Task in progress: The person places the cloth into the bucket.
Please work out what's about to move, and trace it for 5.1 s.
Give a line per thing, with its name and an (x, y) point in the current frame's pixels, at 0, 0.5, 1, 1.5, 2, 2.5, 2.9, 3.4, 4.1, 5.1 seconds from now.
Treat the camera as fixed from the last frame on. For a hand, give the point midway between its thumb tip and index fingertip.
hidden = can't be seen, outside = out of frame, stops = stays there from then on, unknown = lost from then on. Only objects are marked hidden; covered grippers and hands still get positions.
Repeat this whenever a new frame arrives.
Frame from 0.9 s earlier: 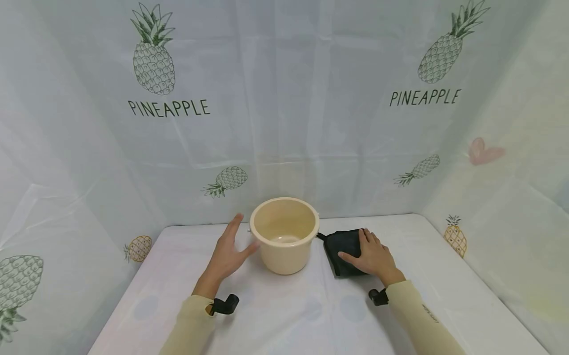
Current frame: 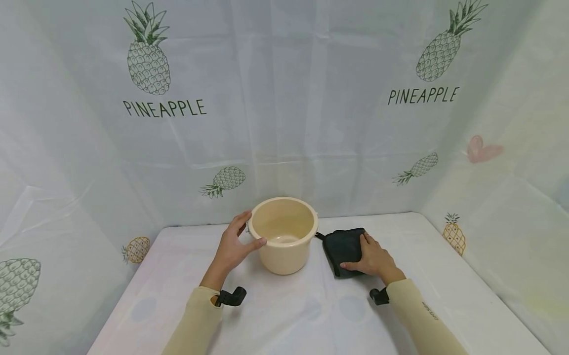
dark folded cloth: (345, 252) (344, 253) (344, 252) (343, 252) (343, 252) (341, 252) (340, 251) (343, 249) (345, 233) (350, 206)
right hand: (357, 253) (357, 254) (356, 255) (357, 256) (356, 256) (355, 257) (356, 255) (358, 253) (360, 239) (366, 210)

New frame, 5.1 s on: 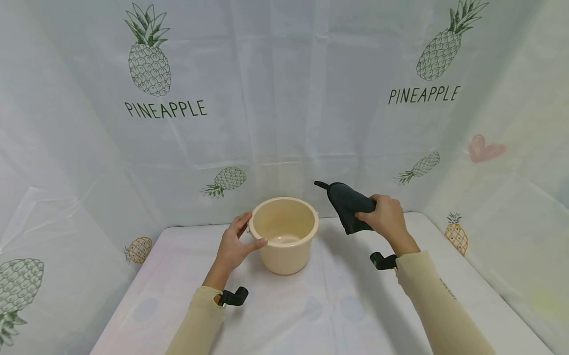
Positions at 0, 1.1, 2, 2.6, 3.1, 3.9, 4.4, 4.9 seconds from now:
dark folded cloth: (351, 206) (349, 190) (321, 187) (294, 191) (281, 197) (278, 213) (278, 223) (282, 235)
right hand: (367, 210) (366, 194) (335, 190) (307, 195) (294, 199) (291, 211) (290, 222) (287, 232)

